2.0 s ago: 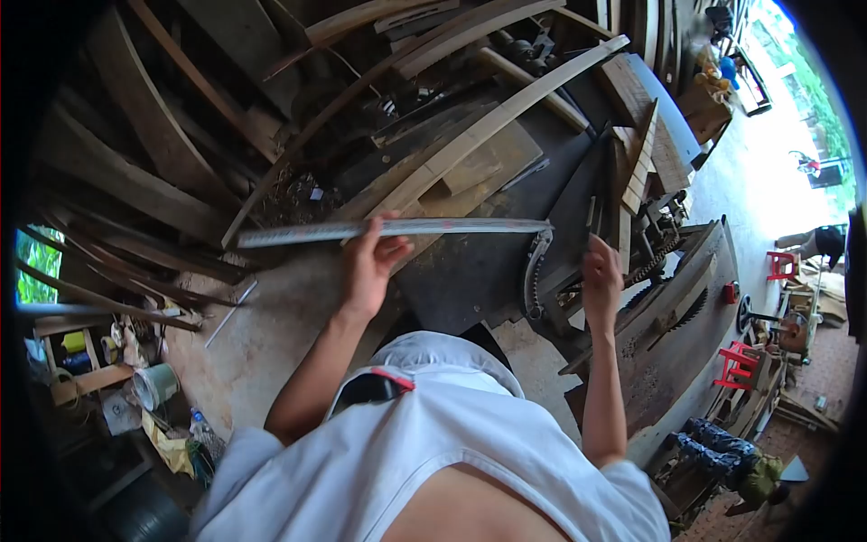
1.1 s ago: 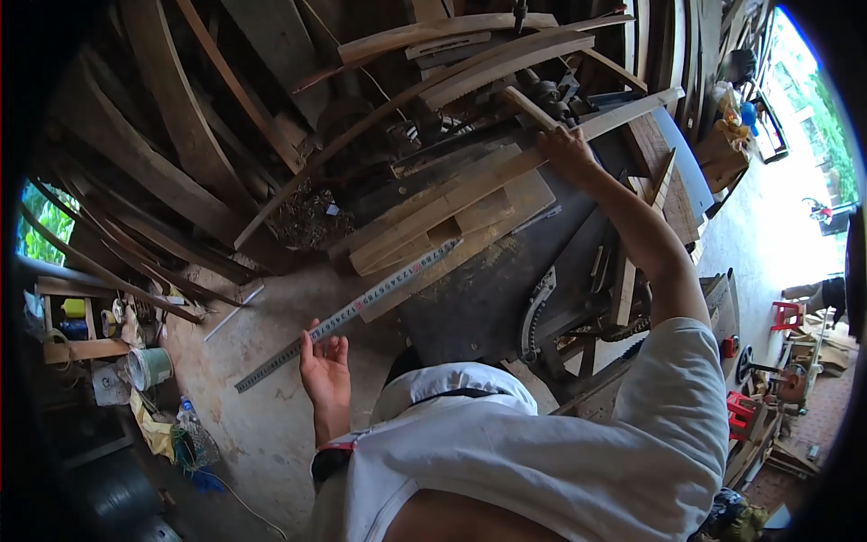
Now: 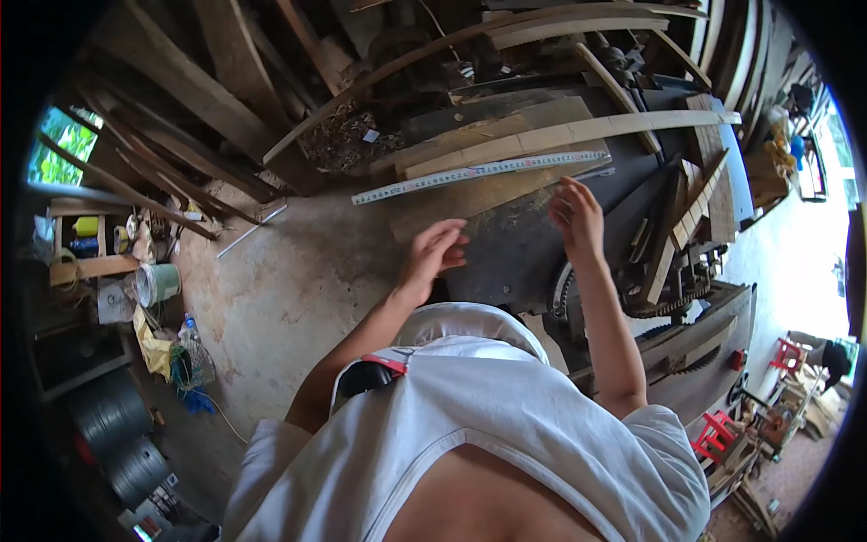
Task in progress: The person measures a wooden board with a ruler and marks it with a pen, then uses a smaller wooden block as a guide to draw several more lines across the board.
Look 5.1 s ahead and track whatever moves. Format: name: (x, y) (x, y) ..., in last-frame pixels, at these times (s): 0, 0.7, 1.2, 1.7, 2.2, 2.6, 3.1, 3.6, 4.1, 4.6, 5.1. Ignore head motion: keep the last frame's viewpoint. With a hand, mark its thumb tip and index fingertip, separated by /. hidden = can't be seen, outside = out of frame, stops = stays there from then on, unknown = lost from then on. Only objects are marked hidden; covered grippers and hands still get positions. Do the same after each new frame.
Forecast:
steel ruler: (481, 169) (508, 207) (546, 204) (573, 158) (556, 168) (516, 142) (519, 147) (497, 149) (502, 140) (501, 137) (493, 143)
long curved wooden board: (564, 134) (564, 134) (564, 134) (564, 133) (547, 136) (546, 141) (550, 140) stops
white and blue pen: (593, 175) (593, 175) (593, 175) (593, 175) (593, 175) (593, 175) (593, 175) (593, 175) (605, 171) (603, 169) (623, 180)
left hand: (454, 230)/(461, 225) (406, 236)/(402, 226) (448, 252)/(458, 267) (428, 176)/(421, 159) (392, 195)/(385, 170) (386, 186)/(382, 175) (389, 180)/(390, 185) (395, 179)/(392, 183) (397, 183)/(394, 181) (398, 184)/(396, 183) (389, 203)/(385, 194)
right hand: (570, 187)/(561, 180) (540, 207)/(535, 213) (555, 198)/(554, 200) (580, 148)/(569, 149) (553, 161)/(547, 164) (505, 136)/(505, 143) (494, 144)/(497, 151) (493, 144)/(500, 158) (595, 170)/(613, 168) (602, 170)/(611, 158) (613, 181)/(625, 176)

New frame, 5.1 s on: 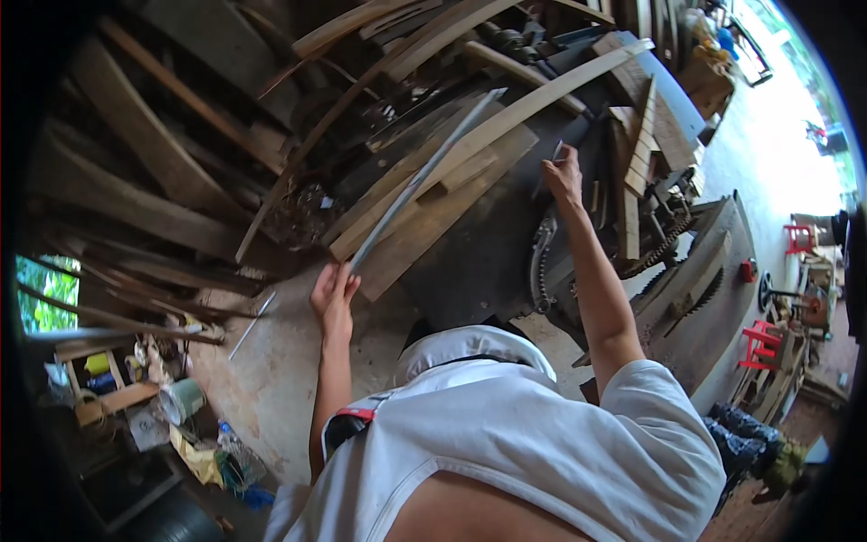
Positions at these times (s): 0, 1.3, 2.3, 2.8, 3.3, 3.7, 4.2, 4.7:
steel ruler: (423, 173) (523, 184) stops
white and blue pen: (555, 156) hidden hidden (409, 312) (374, 327) (399, 293) (413, 275) (413, 275)
straight wooden block: (626, 196) (626, 196) (614, 198) (351, 246) (325, 264) (357, 237) (371, 236) (369, 231)
tapered wooden piece with cross lines: (642, 144) (639, 137) (565, 154) stops
left hand: (345, 268)/(340, 260) (479, 246)/(481, 234) (468, 278)/(471, 271) (370, 280)/(373, 251) (305, 261)/(320, 247) (345, 218)/(346, 220) (357, 202)/(342, 203) (345, 192)/(320, 199)
right hand: (546, 161)/(558, 150) (617, 165)/(634, 167) (634, 242)/(609, 233) (421, 314)/(414, 277) (386, 334)/(382, 298) (403, 311)/(406, 275) (408, 297)/(415, 260) (409, 300)/(414, 260)

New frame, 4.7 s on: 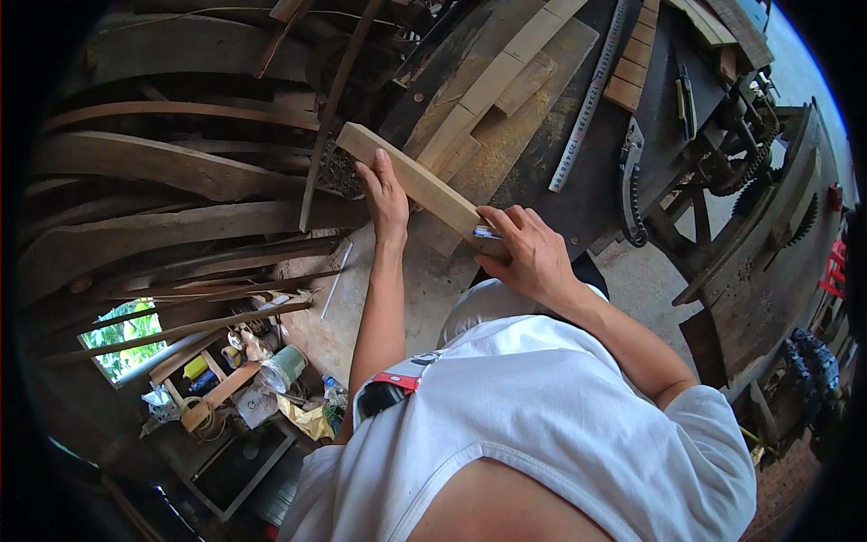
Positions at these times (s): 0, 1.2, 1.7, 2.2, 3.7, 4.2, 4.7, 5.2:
white and blue pen: (485, 233) (482, 239) (483, 229) hidden (457, 193) (467, 197) (454, 186) (473, 202)
left hand: (380, 150)/(357, 161) (369, 142)/(341, 149) stops
right hand: (486, 259)/(483, 211) (485, 265)/(483, 213) (481, 257)/(483, 211) (499, 178)/(531, 198) (438, 183)/(429, 174) (444, 189)/(435, 179) (434, 183)/(425, 171) (456, 198)/(443, 181)

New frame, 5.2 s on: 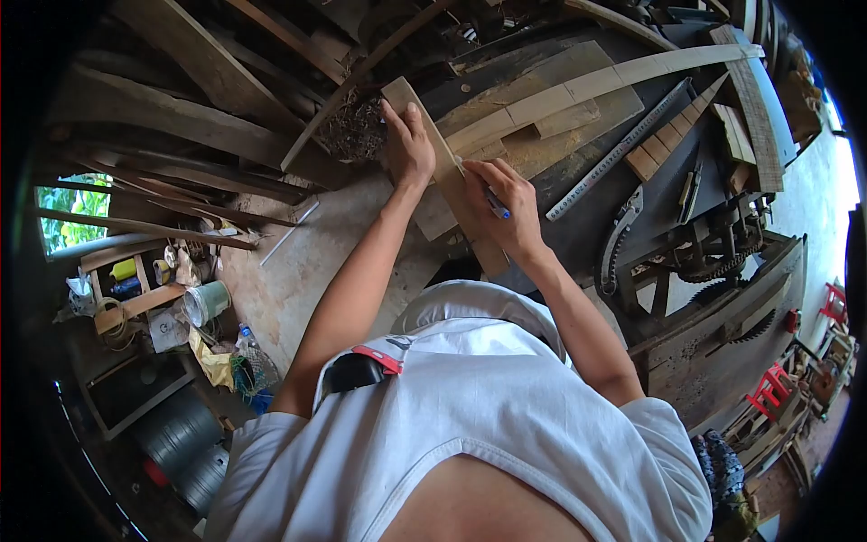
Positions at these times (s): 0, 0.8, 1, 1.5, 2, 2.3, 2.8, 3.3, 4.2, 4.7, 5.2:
long curved wooden board: (569, 93) (569, 93) (569, 93) (569, 93) (569, 93) (569, 93) (569, 93) (569, 93) (600, 89) (578, 96) (591, 92)
white and blue pen: (489, 195) (481, 185) (479, 180) (484, 192) (477, 178) (510, 227) (522, 254) (611, 164) (643, 70) stops
straight wooden block: (448, 176) (447, 174) (445, 175) (446, 174) (447, 177) (449, 176) (452, 175) (446, 175) (435, 168) (428, 164) (459, 151)
right hand: (476, 185)/(471, 166) (469, 176)/(464, 159) (464, 170)/(459, 153) (469, 177)/(464, 161) (462, 164)/(457, 148) (498, 217)/(496, 199) (513, 241)/(516, 223) (598, 178)/(596, 150) (648, 86)/(632, 66) stops

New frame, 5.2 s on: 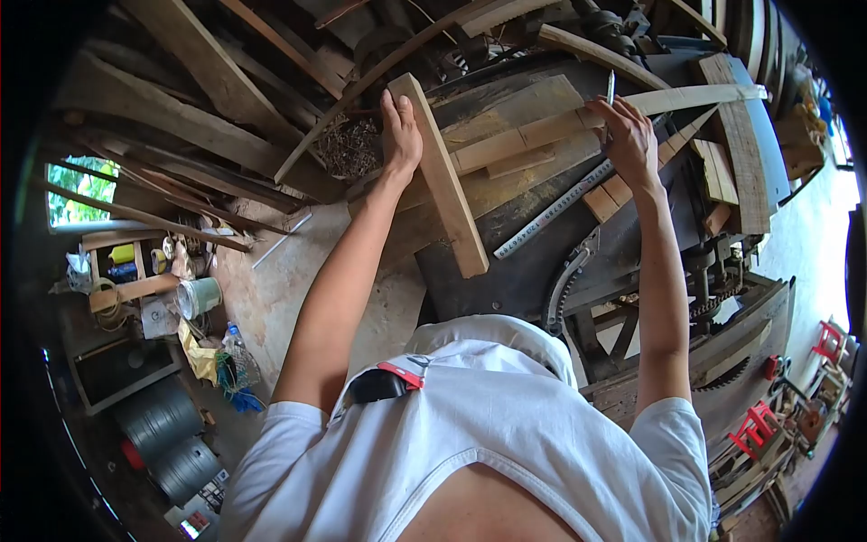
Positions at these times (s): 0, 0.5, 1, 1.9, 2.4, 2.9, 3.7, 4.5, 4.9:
white and blue pen: (610, 103) (609, 105) (615, 108) (484, 190) (491, 210) (488, 200) (484, 189) (483, 193) (486, 198)
straight wooden block: (413, 188) (443, 177) stops
right hand: (606, 123)/(593, 102) (608, 126)/(595, 103) (601, 118)/(597, 86) (474, 183)/(468, 168) (480, 199)/(473, 183) (481, 191)/(472, 175) (477, 185)/(469, 167) (476, 190)/(469, 172) (477, 195)/(471, 176)

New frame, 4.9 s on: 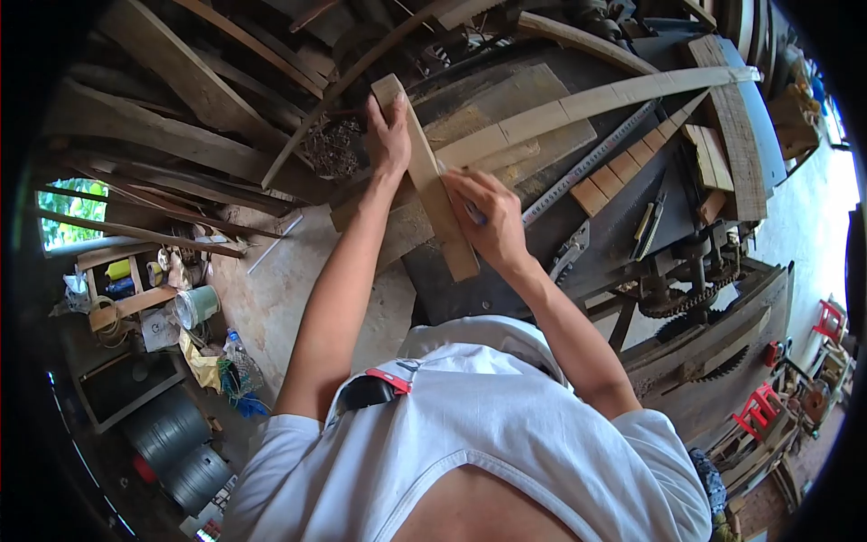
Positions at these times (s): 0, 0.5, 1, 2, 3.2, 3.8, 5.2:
long curved wooden board: (532, 122) (532, 122) (532, 122) (532, 122) (532, 122) (532, 122) (509, 143)
white and blue pen: (466, 201) (493, 233) (596, 187) (567, 191) (543, 161) (547, 169) (570, 88)
straight wooden block: (427, 178) (427, 177) (483, 143) hidden (479, 146) (481, 146) (345, 211)
left hand: (400, 93)/(372, 92) (399, 93)/(371, 94) (449, 53)/(423, 56) unknown
right hand: (457, 198)/(450, 178) (481, 234)/(476, 217) (590, 176)/(589, 160) (561, 186)/(563, 168) (538, 160)/(535, 142) (540, 166)/(536, 149) (590, 115)/(566, 100)

